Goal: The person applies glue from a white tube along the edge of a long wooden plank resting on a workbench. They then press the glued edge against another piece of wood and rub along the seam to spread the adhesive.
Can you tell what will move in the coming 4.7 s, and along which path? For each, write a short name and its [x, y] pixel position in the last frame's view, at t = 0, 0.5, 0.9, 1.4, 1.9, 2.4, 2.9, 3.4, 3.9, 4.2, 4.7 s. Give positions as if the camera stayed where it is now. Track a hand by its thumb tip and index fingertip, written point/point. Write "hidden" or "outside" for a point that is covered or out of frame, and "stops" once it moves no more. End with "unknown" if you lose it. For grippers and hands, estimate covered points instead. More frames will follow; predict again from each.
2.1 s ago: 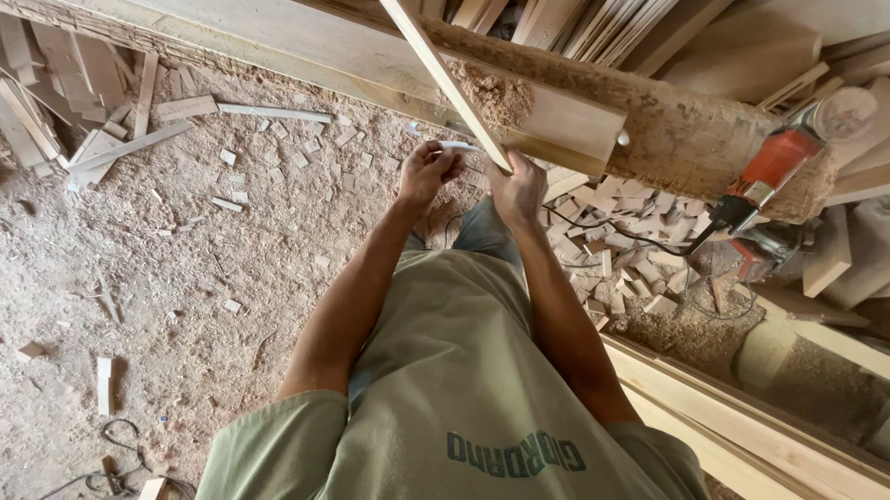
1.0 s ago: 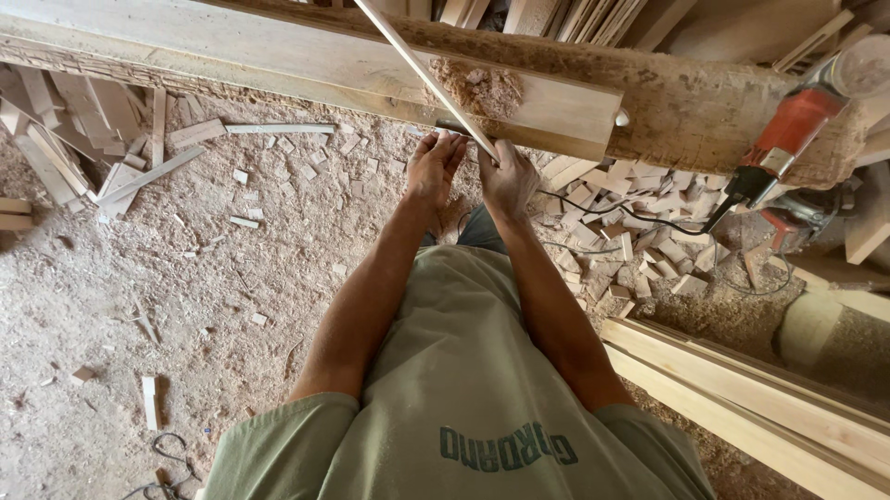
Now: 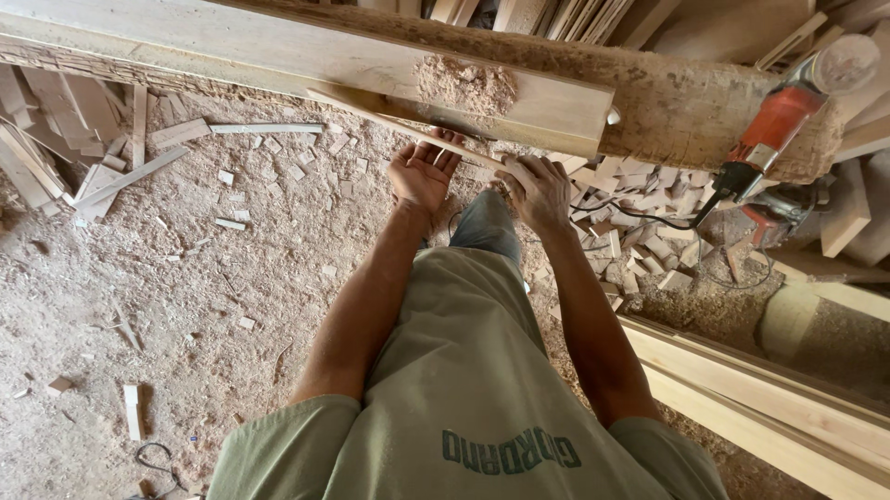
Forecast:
thin wooden strip: [413, 132] [413, 133] [416, 131] [438, 134] [436, 135] stops
left hand: [411, 147]/[441, 130] [416, 150]/[440, 129] [436, 136]/[439, 130] [440, 129]/[440, 125] stops
right hand: [499, 176]/[506, 161] [500, 166]/[506, 153] [497, 158]/[516, 154] [549, 169]/[563, 166] [593, 156]/[602, 137] [596, 159]/[605, 138] [605, 127]/[612, 116] [608, 129]/[616, 120] [611, 133]/[619, 120] [608, 138]/[622, 114] [526, 163]/[537, 149]

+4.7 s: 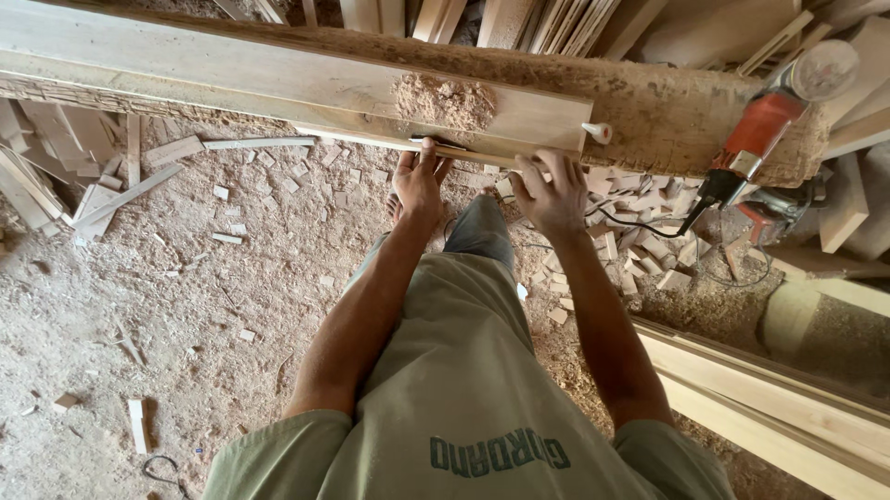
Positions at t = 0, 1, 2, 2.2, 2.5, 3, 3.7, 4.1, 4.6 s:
left hand: [426, 142]/[427, 136] [399, 140]/[417, 138] [392, 142]/[408, 142] [409, 137]/[415, 144] [431, 147]/[415, 146] [430, 153]/[416, 149] [438, 146]/[405, 150] [436, 144]/[406, 146] [435, 148]/[389, 141]

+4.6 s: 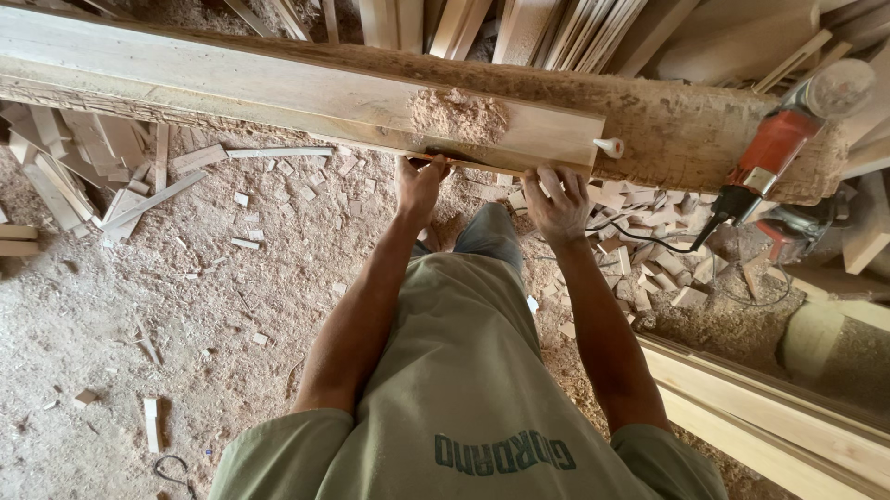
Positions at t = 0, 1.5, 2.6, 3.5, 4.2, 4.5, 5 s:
left hand: [445, 156]/[400, 149] [452, 161]/[418, 146] [408, 146]/[404, 146] [409, 144]/[404, 146] [421, 168]/[393, 72] stops
right hand: [526, 175]/[532, 173] [525, 172]/[530, 170] [524, 171]/[532, 173] [469, 170]/[509, 89] [484, 163]/[510, 90] [484, 163]/[509, 89] [445, 121]/[453, 85]

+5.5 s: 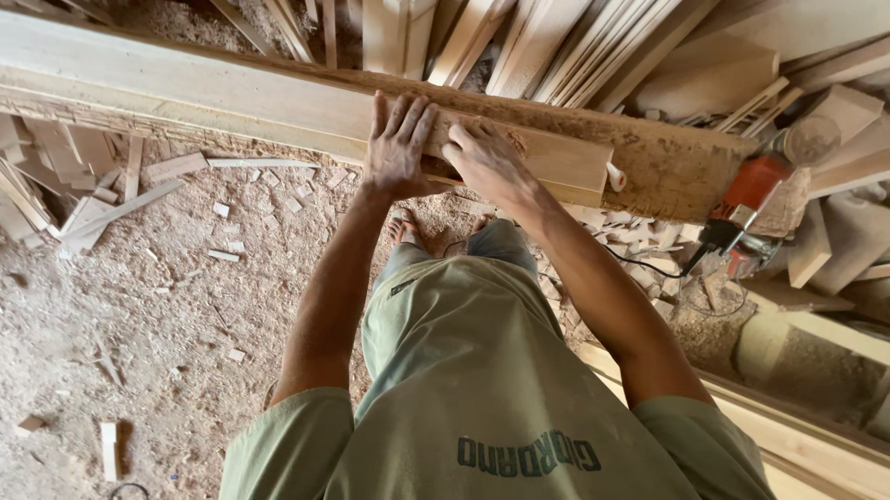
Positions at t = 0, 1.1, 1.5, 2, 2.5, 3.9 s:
thin wooden strip: [439, 179] [447, 180] [446, 180] [444, 180] [455, 179] [464, 180]
right hand: [460, 153]/[455, 154] [477, 203]/[471, 176] [465, 194]/[459, 172] [461, 189]/[450, 165] [476, 198]/[473, 163] [517, 207]/[518, 186]

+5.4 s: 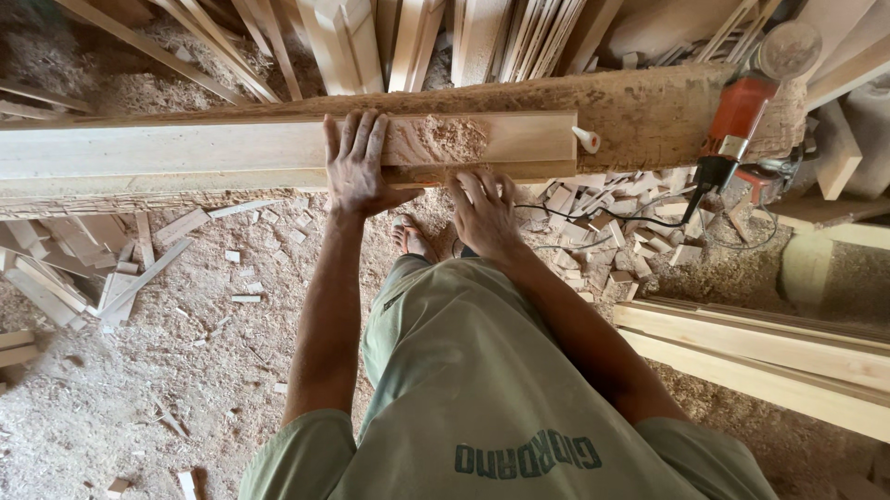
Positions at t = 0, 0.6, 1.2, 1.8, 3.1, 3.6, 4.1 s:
right hand: [455, 205]/[451, 178] [445, 210]/[439, 183] [438, 203]/[426, 187] [465, 216]/[449, 185] [460, 197]/[464, 178] [455, 198]/[470, 193] [470, 196]/[453, 179]

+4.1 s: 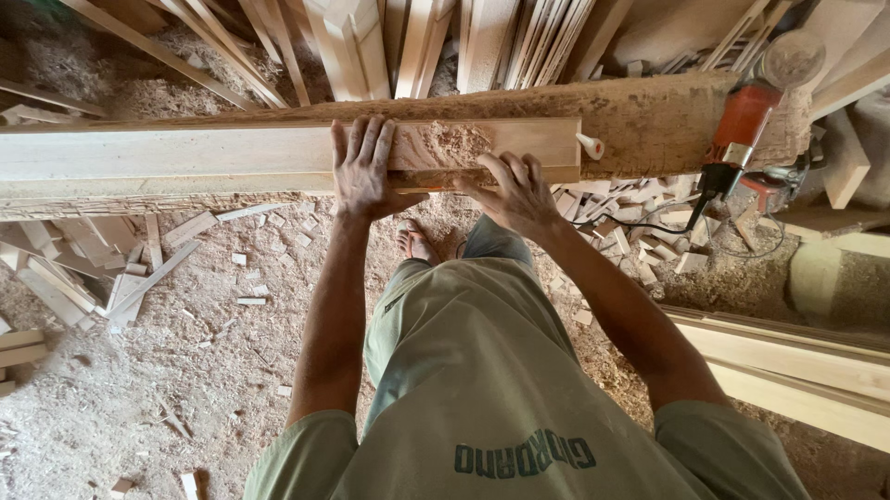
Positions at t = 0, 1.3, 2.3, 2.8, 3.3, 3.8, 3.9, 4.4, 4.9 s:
right hand: [475, 199]/[458, 182] [488, 191]/[438, 189] [463, 196]/[410, 186] [408, 150]/[393, 136] [427, 153]/[413, 145] [456, 177]/[426, 173] [479, 177]/[453, 162] [481, 210]/[472, 177] [462, 205]/[443, 179]

